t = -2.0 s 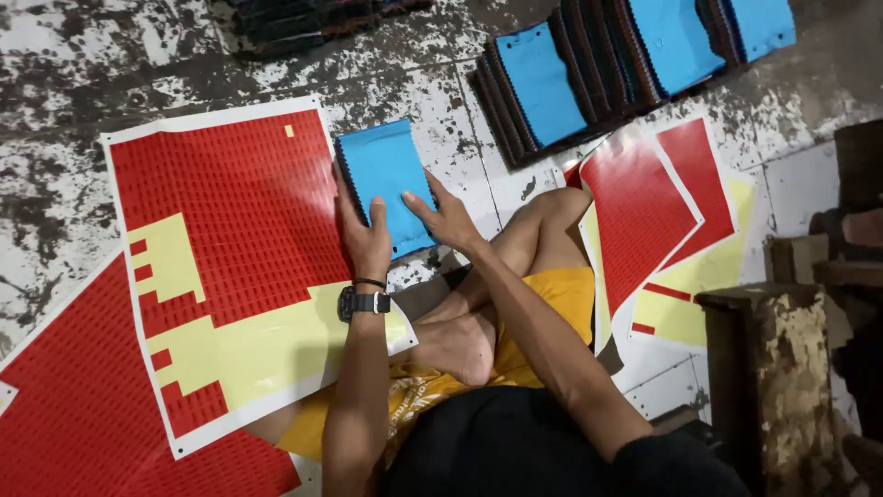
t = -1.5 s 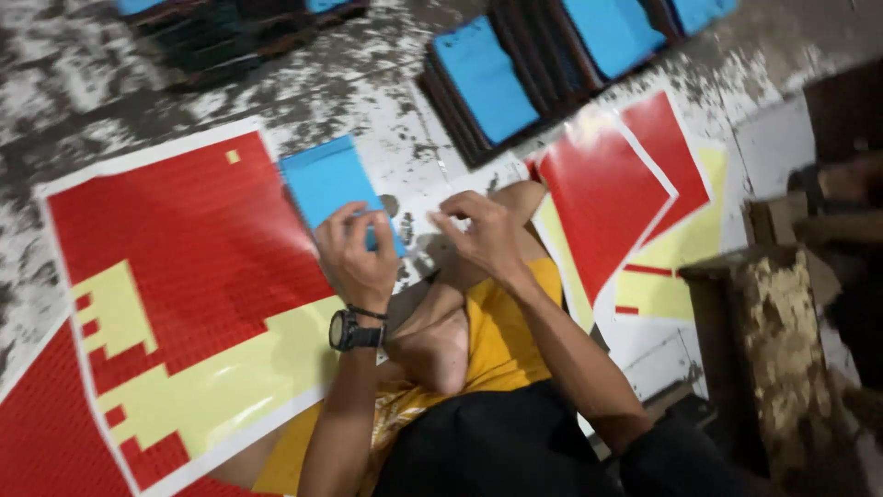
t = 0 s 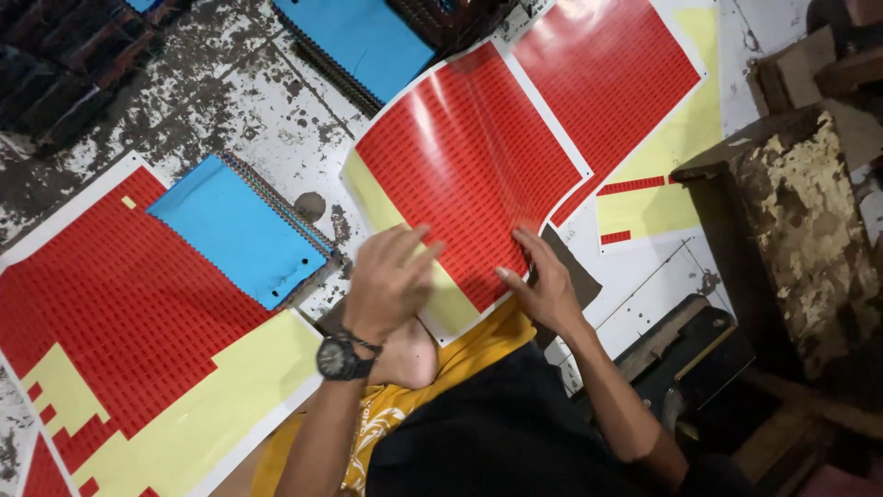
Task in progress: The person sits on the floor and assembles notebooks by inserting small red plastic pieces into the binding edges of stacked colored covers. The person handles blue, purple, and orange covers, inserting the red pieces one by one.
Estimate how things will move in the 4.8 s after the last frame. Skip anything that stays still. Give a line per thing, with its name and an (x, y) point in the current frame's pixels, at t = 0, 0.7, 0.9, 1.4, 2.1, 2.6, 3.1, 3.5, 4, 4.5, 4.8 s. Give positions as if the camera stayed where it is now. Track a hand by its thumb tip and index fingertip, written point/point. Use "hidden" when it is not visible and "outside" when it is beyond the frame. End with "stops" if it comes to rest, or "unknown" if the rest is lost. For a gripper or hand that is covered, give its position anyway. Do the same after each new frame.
left hand: (433, 265)/(444, 244) (479, 290)/(480, 244) (475, 290)/(477, 262) (482, 302)/(487, 295) (487, 298)/(495, 272) (498, 290)/(494, 289) (484, 287)/(483, 268) (482, 293)/(486, 258) (499, 299)/(486, 256) (475, 288)/(462, 251) (473, 290)/(458, 252)
right hand: (499, 272)/(515, 233) (487, 298)/(507, 277) (490, 298)/(505, 287) (497, 298)/(501, 296) (494, 291)/(501, 290) (508, 286)/(511, 291) (492, 291)/(502, 283) (495, 292)/(499, 290) (511, 307)/(508, 289) (486, 286)/(497, 278) (488, 283)/(501, 277)

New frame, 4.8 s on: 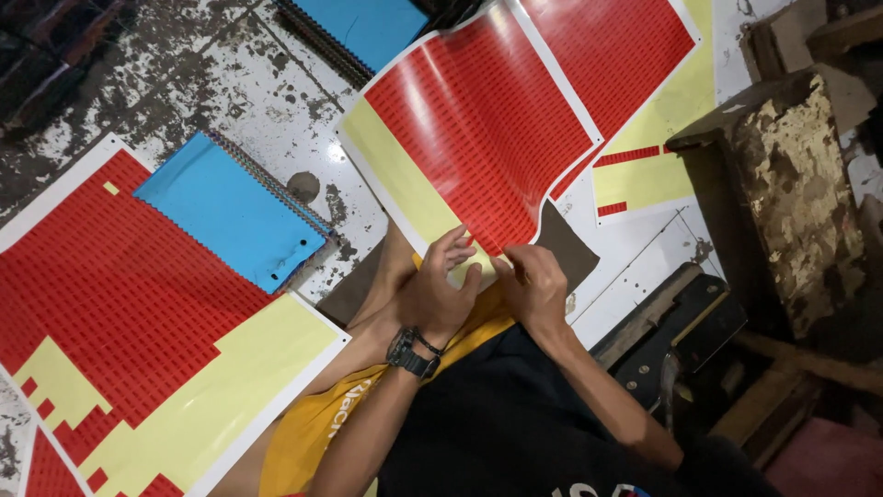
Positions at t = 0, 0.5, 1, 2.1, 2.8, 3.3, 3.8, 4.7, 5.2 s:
small red sticker: hidden hidden hidden (470, 255) (463, 249) (466, 249) (461, 248) stops
small red sticker: hidden (490, 263) (459, 244) (448, 245) (446, 241) (449, 242) (444, 243) stops
left hand: (477, 266)/(461, 227) (492, 271)/(470, 228) (473, 259)/(461, 223) (468, 259)/(442, 227) (441, 246)/(432, 223) (432, 251)/(430, 226) (423, 254)/(421, 232) (409, 245)/(412, 222) (409, 245)/(412, 222)
right hand: (491, 258)/(504, 251) (492, 275)/(499, 261) (486, 257)/(494, 247) (479, 250)/(492, 240) (483, 268)/(488, 260) (479, 247)/(499, 225) (486, 240)/(487, 240) (481, 235)/(493, 227) (479, 235)/(490, 234)

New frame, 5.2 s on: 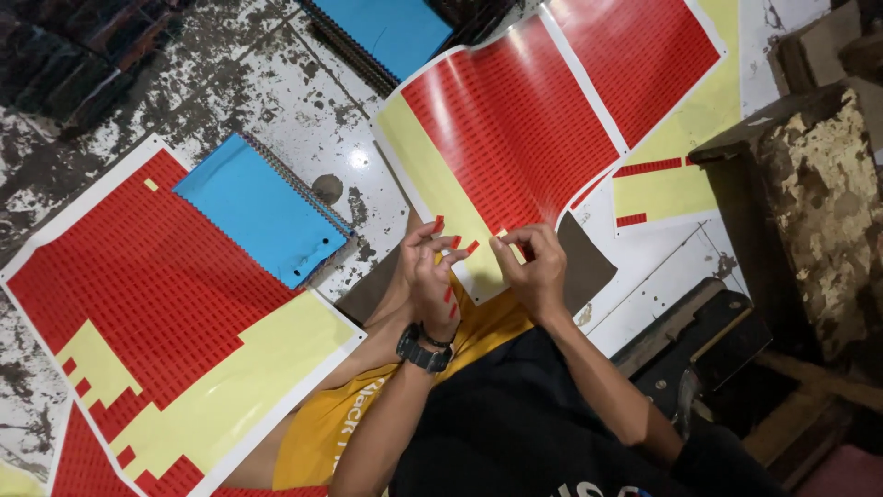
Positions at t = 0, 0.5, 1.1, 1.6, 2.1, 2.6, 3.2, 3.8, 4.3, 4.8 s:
blue fabric swatch book: (261, 208) (261, 208) (261, 208) (261, 208) (261, 208) (261, 208) (268, 219) (268, 218) (277, 213) (280, 212)
small red sticker: (472, 247) (425, 224) (228, 273) (212, 194) (195, 191) (188, 190) hidden hidden hidden hidden
small red sticker: (457, 242) (405, 223) hidden hidden hidden hidden hidden (200, 206) (207, 181) (205, 180)
small red sticker: (439, 222) (378, 209) (195, 259) hidden hidden hidden hidden hidden hidden hidden
small red sticker: (448, 294) (395, 280) hidden hidden hidden hidden hidden hidden hidden hidden
small red sticker: (454, 311) (407, 297) hidden hidden hidden hidden hidden hidden hidden hidden
left hand: (425, 247)/(430, 226) (358, 237)/(368, 212) (188, 291)/(223, 267) (192, 251)/(184, 232) (207, 228)/(203, 209) (199, 223)/(196, 195) (179, 245)/(134, 209) (199, 232)/(170, 191) (193, 228)/(187, 199) (174, 221)/(163, 190)
right hand: (495, 240)/(505, 239) (412, 312)/(417, 275) (244, 267)/(236, 266) (220, 191)/(225, 191) (209, 190)/(212, 189) (229, 170)/(200, 157) (219, 177)/(226, 185) (217, 205)/(213, 203) (227, 183)/(219, 186) (222, 168)/(210, 166)

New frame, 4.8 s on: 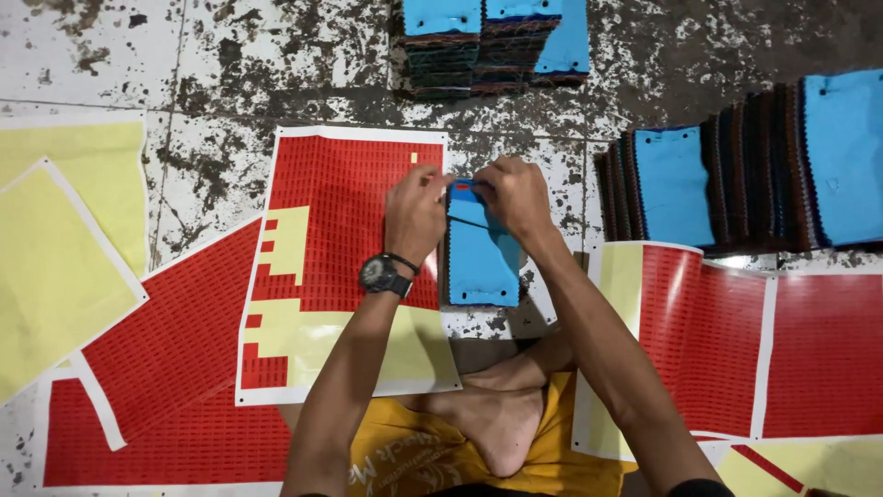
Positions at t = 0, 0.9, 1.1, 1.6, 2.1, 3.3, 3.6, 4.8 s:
left hand: (435, 197)/(453, 176) (441, 194)/(456, 166) (433, 189)/(446, 169) (441, 199)/(460, 189) (415, 194)/(417, 163) (438, 205)/(452, 196) (443, 203)/(461, 191) (474, 175)/(468, 162)
right hand: (480, 188)/(478, 182) (470, 203)/(465, 203) (471, 197)/(469, 197) (472, 202)/(470, 203) (476, 186)/(478, 193) (474, 191)/(471, 194) (473, 195)/(472, 196) (459, 218)/(457, 216)

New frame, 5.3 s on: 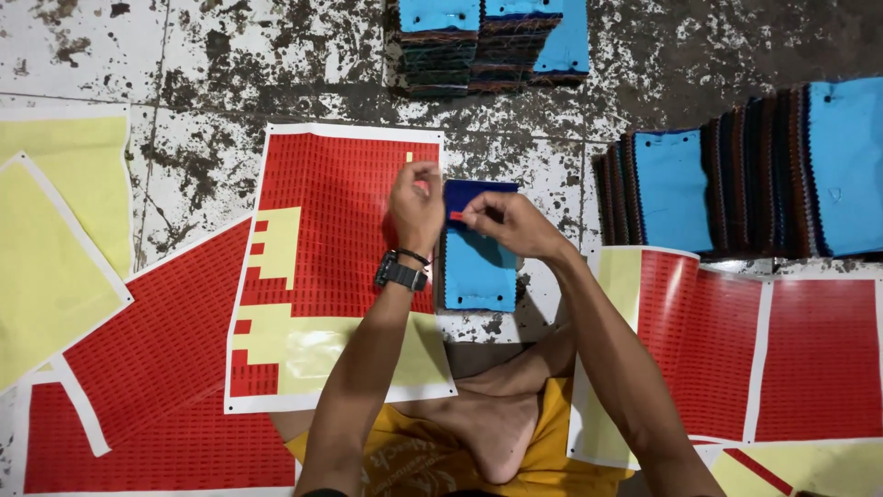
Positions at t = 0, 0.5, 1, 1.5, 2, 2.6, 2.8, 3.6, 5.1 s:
small red sticker: (457, 215) (459, 189) (461, 188) hidden hidden hidden hidden hidden hidden
left hand: (435, 172)/(436, 168) (433, 198)/(446, 191) (442, 207)/(457, 190) (423, 186)/(430, 168) (454, 161)/(459, 158) (436, 197)/(450, 187) (433, 209)/(459, 181) (419, 201)/(443, 185) (447, 159)/(458, 152)
right hand: (468, 223)/(466, 222) (468, 195)/(466, 198) (478, 193)/(478, 179) (474, 196)/(487, 206) (461, 222)/(457, 220) (471, 191)/(470, 190) (474, 184)/(473, 185) (470, 193)/(468, 193) (458, 229)/(453, 226)

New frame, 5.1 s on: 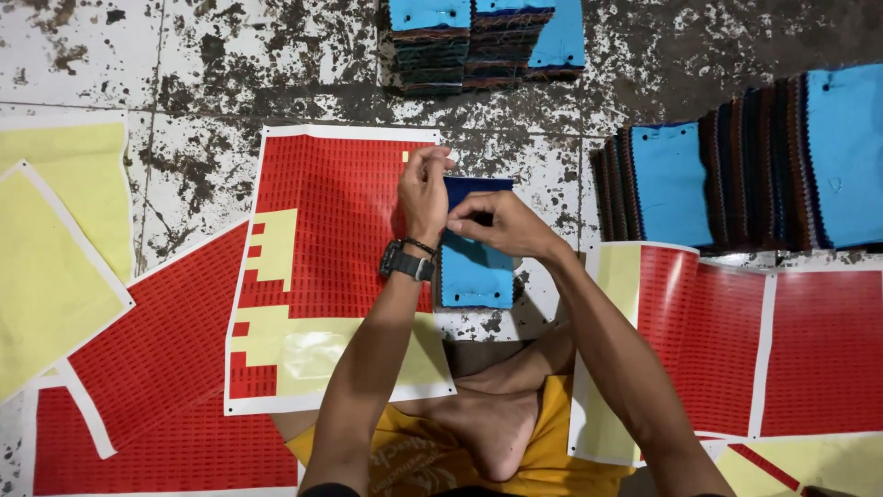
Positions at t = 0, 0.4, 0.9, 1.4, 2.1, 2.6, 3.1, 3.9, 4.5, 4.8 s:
blue fabric swatch book: (476, 248) (475, 246) (477, 248) (476, 243) (477, 244) (477, 241) (480, 247) (459, 239) stops
left hand: (439, 158)/(449, 151) (413, 171)/(418, 161) (430, 199)/(452, 189) (419, 201)/(436, 179) (438, 186)/(447, 193) (435, 179)/(444, 191) (447, 210)/(455, 193) (560, 295)/(574, 288) (634, 428)/(646, 387) (646, 434)/(643, 396)
right hand: (452, 228)/(446, 225) (473, 195)/(468, 197) (467, 197)/(466, 196) (474, 181)/(481, 188) (484, 227)/(468, 184) (484, 220)/(473, 181) (487, 301)/(477, 302) (645, 363)/(654, 346) (636, 420)/(675, 414) (642, 422)/(665, 420)

